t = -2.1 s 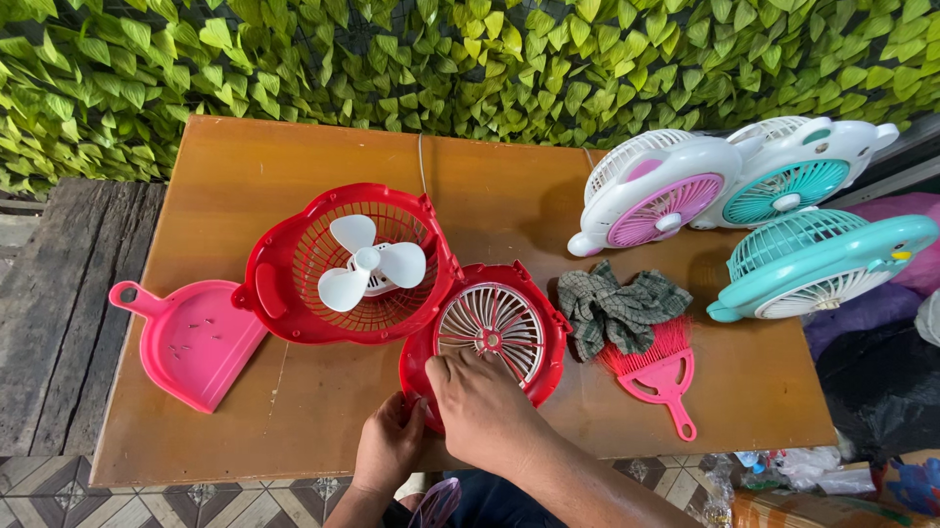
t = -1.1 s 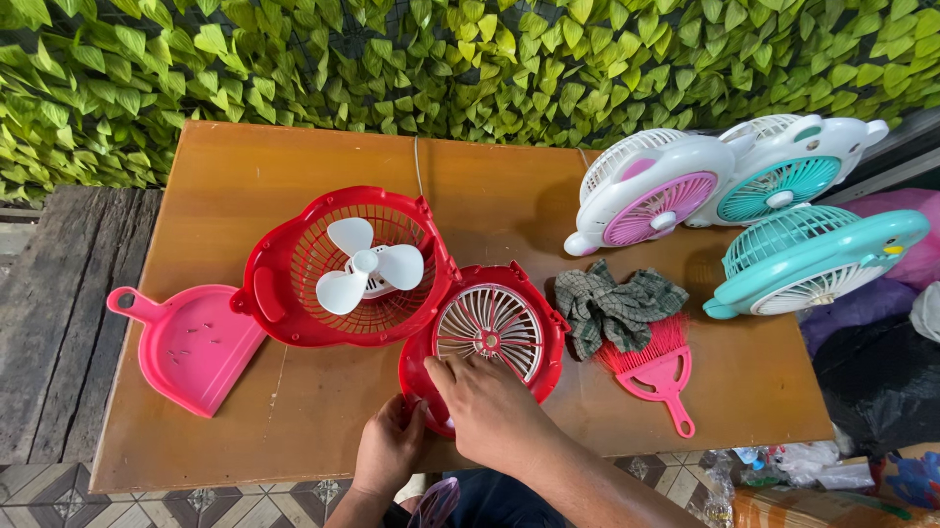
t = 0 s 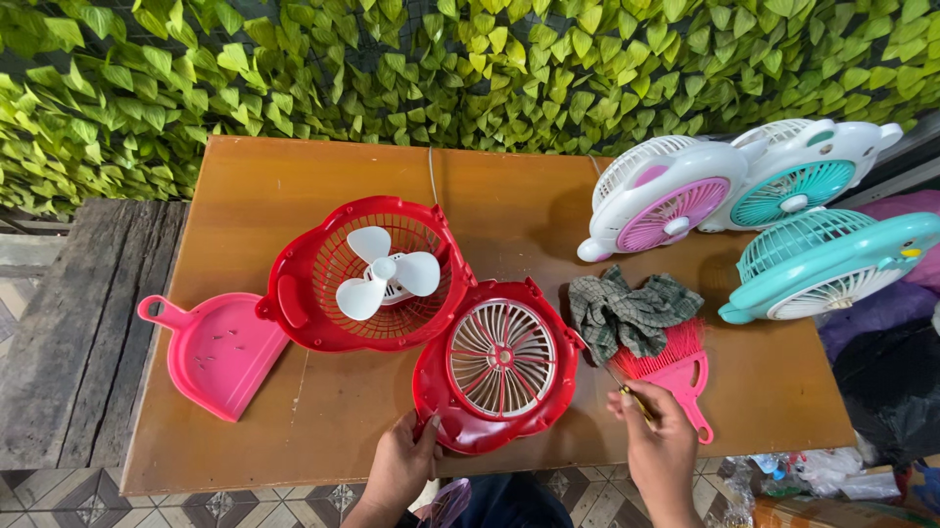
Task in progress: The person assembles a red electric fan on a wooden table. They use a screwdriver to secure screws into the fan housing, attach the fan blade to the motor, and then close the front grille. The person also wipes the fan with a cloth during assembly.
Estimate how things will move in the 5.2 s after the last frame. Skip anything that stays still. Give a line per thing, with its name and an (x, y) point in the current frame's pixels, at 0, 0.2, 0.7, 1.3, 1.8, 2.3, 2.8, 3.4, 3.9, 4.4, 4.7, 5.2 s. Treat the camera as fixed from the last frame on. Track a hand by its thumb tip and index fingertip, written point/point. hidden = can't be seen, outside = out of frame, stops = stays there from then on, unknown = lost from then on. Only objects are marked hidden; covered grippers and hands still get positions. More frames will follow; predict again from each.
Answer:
red fan front cover with white grille: (495, 365) (487, 387) (484, 413) (469, 340) (363, 281) (363, 275) (358, 277) (364, 288) (363, 282) (360, 286) (371, 290) (365, 283)
yellow-handled screwdriver: (627, 392) (625, 397) (584, 385) (566, 372) stops
left hand: (435, 418)/(438, 429) (417, 434)/(425, 438) (402, 456)/(408, 460) (323, 415)/(317, 382) (242, 330)/(235, 282) (259, 294)/(243, 274) (242, 337)/(239, 318) (251, 339)/(260, 328) (251, 335)/(269, 329) (254, 335)/(271, 329) (260, 339)/(276, 331) (269, 320)/(260, 312)
right hand: (626, 396)/(627, 381) (630, 416)/(634, 398) (585, 393)/(598, 374) (562, 277)/(542, 283) (446, 222)/(441, 201) (431, 214)/(434, 202) (428, 217)/(428, 210) (439, 220)/(433, 217) (430, 216)/(425, 231) (424, 232)/(420, 232) (429, 247)/(421, 239) (426, 242)/(433, 229)

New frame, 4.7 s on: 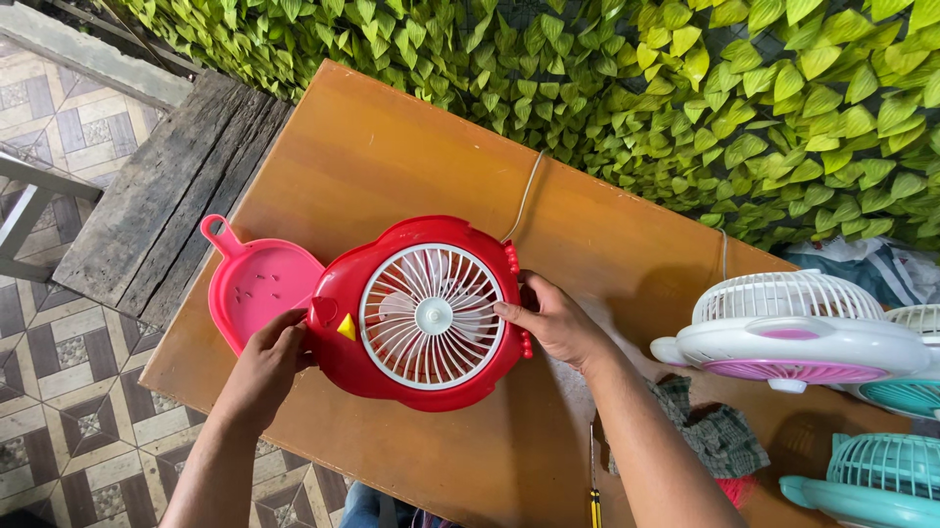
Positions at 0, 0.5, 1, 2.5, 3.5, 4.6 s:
red fan front cover with white grille: (421, 312) (417, 309) (424, 303) (422, 307) (435, 329) (452, 361)
red fan rear housing with white blades: (421, 311) (419, 309) (424, 305) (423, 307) (438, 329) (455, 352)
left hand: (298, 320)/(319, 310) (308, 317)/(306, 297) (315, 305)/(315, 293) (303, 341)/(320, 329) (320, 355)/(332, 340) (357, 354)/(354, 333)
right hand: (498, 303)/(495, 276) (498, 291)/(513, 272) (503, 281)/(519, 266) (500, 281)/(510, 277) (515, 340)/(523, 278) (540, 347)/(548, 327)

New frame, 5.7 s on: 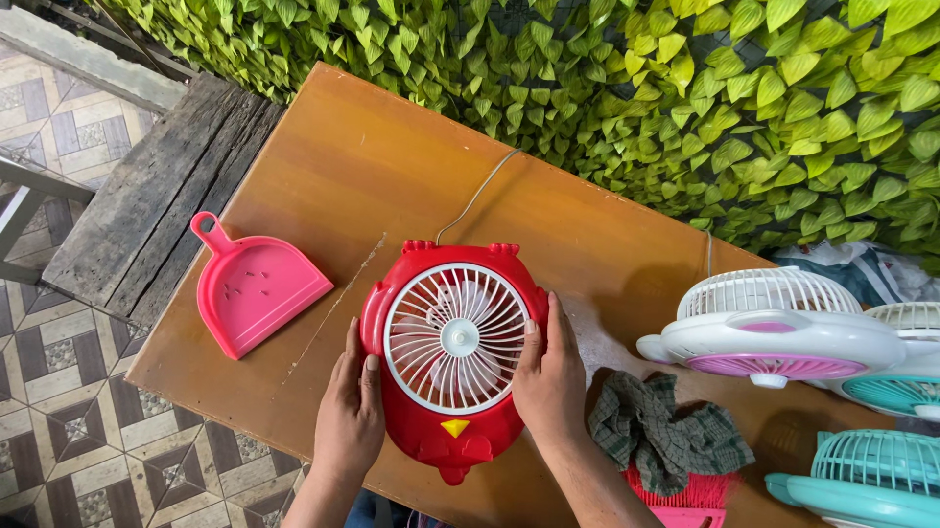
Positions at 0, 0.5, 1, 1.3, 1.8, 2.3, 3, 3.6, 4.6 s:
left hand: (373, 357)/(352, 320) (373, 355)/(355, 326) (366, 343)/(358, 318) (370, 344)/(357, 311) (375, 356)/(357, 323) (370, 351)/(354, 322) (365, 353)/(374, 353) (357, 342)/(369, 337) (360, 343)/(375, 351)
right hand: (529, 324)/(551, 294) (528, 329)/(548, 303) (527, 321)/(547, 293) (530, 318)/(546, 290) (532, 318)/(548, 290) (527, 318)/(545, 293) (471, 470)/(458, 460) (476, 464)/(466, 470) (526, 329)/(527, 312)

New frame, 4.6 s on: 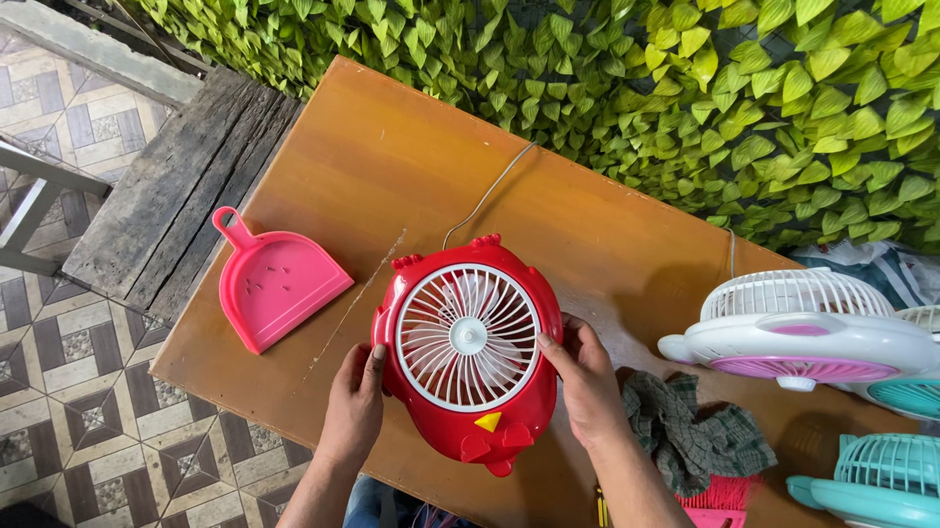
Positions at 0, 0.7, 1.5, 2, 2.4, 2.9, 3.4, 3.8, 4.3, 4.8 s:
red fan front cover with white grille: (472, 349) (497, 344) (498, 432) (479, 420) (517, 430) (465, 440) stops
red fan rear housing with white blades: (468, 342) (550, 330) (516, 353) (502, 345) (497, 355) (490, 360) stops
yellow-handled screwdriver: (601, 502) (601, 502) (601, 502) (601, 502) (601, 502) (601, 502) (560, 526) outside outside outside
left hand: (378, 347)/(392, 354) (426, 337)/(453, 335) (420, 361)/(426, 340) (403, 346)/(401, 321) (401, 343)/(409, 326) (395, 351)/(395, 330) (399, 363)/(395, 333) (275, 327)/(270, 326) (276, 303)/(268, 311) (270, 315)/(262, 320)
right hand: (545, 335)/(546, 317) (551, 355)/(587, 318) (514, 456)/(498, 429) (477, 450)/(464, 423) (482, 485)/(473, 458) (608, 499)/(628, 486) (608, 488)/(621, 482) (604, 490)/(619, 484) (605, 492)/(621, 485) (613, 496)/(624, 491)

